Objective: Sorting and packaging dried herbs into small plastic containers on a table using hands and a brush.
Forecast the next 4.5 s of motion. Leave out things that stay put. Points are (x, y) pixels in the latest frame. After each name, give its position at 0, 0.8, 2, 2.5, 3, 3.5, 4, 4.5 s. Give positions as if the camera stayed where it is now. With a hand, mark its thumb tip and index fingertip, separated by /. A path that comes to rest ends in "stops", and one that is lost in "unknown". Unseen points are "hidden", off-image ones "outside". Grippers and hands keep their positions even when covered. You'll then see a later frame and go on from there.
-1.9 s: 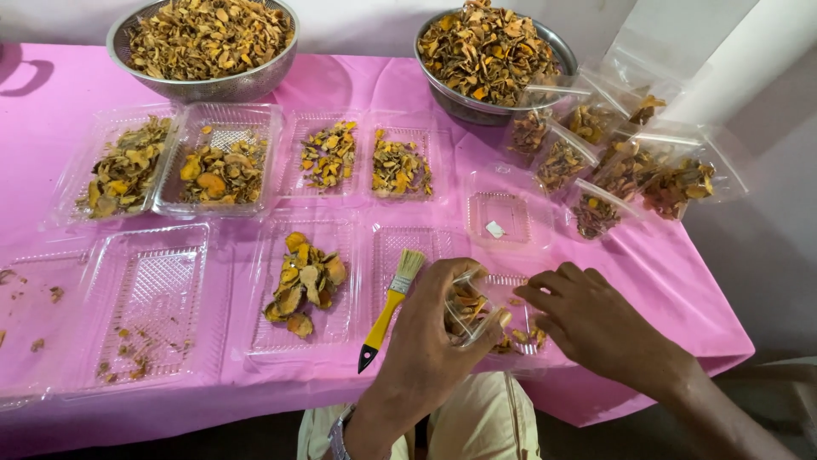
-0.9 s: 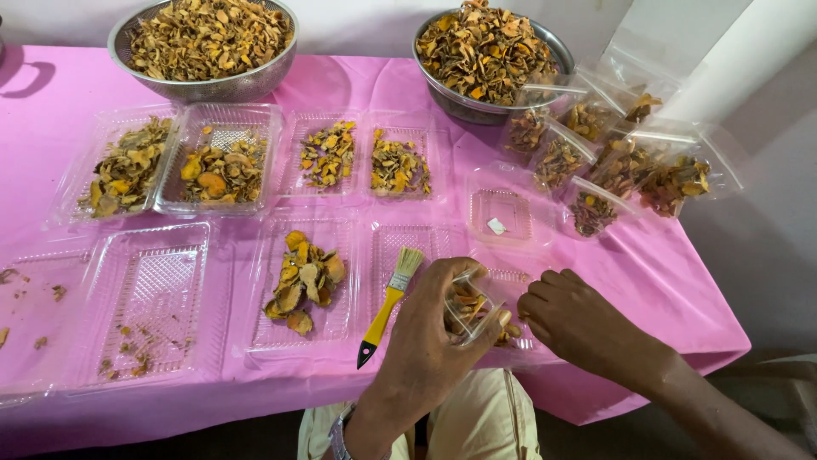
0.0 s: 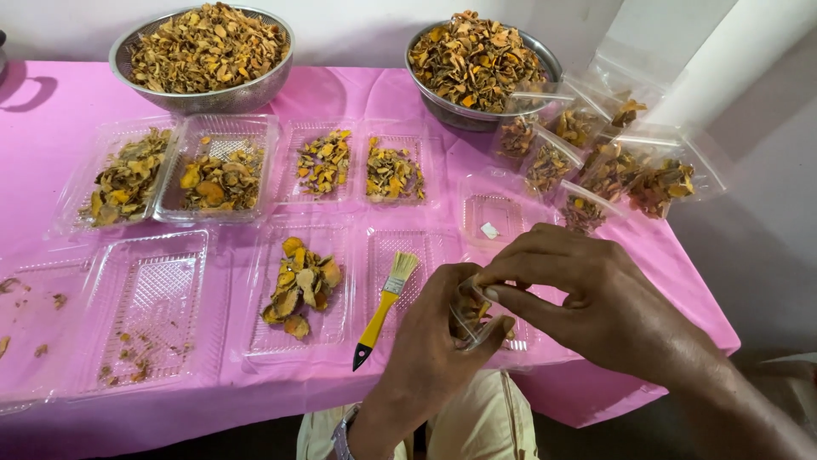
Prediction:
small clear zip bag of dried herbs: (470, 317) (467, 312) (464, 313) (464, 311) (469, 314) (457, 315) (446, 318) (456, 321)
pinch of dried herb pieces: (509, 335) (509, 335) hidden (517, 326) (522, 337) (514, 339) (515, 330) (534, 302)
left hand: (514, 324)/(487, 284) (502, 319)/(482, 276) (500, 319)/(478, 280) (497, 320)/(476, 276) (503, 321)/(481, 277) (490, 320)/(468, 278) (476, 329)/(451, 282) (487, 332)/(466, 282)
right hand: (494, 296)/(475, 281) (511, 342)/(505, 301) (498, 346)/(506, 345) (499, 345)/(499, 334) (503, 356)/(487, 329) (501, 350)/(500, 339) (513, 343)/(517, 337) (525, 307)/(536, 312)

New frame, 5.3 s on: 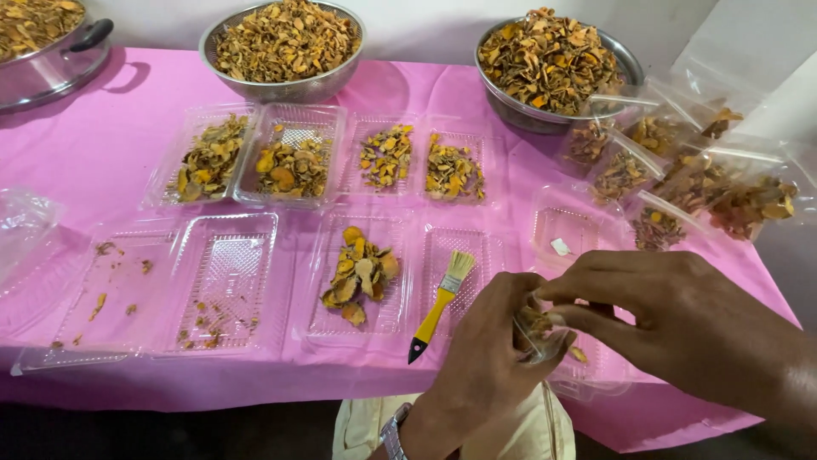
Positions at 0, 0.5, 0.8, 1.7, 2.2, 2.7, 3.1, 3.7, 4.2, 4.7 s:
small clear zip bag of dried herbs: (536, 327) (520, 324) (524, 324) (520, 332) (513, 334) (541, 346) (514, 336) (520, 340) (528, 367) (521, 389)
left hand: (574, 339)/(550, 298) (567, 343)/(543, 291) (565, 342)/(544, 295) (558, 352)/(538, 292) (557, 348)/(533, 299) (584, 358)/(562, 314) (559, 356)/(538, 302) (563, 358)/(540, 304) (577, 390)/(562, 337) (577, 412)/(562, 380)
right hand: (560, 317)/(535, 301) (603, 335)/(593, 318) (572, 371)/(566, 346) (546, 350)/(552, 342) (563, 343)/(558, 330) (580, 336)/(562, 320) (578, 327)/(571, 316) (573, 333)/(576, 334) (568, 414)/(548, 369) (540, 435)/(533, 399)

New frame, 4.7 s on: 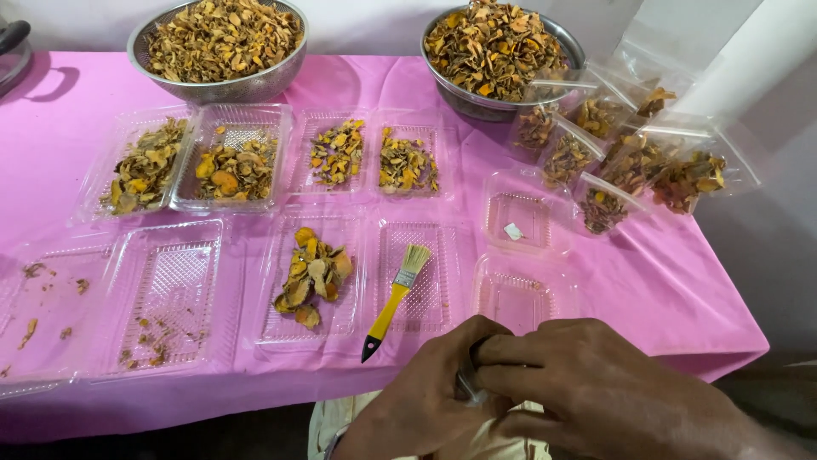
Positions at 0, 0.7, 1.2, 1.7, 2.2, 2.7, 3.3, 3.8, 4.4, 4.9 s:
small clear zip bag of dried herbs: (470, 381) (459, 426) outside outside outside outside outside outside outside outside
left hand: (521, 399)/(509, 369) outside/(496, 387) outside outside outside outside outside outside outside outside
right hand: (489, 426)/(482, 390) (499, 452)/(477, 434) outside outside outside outside outside outside outside outside

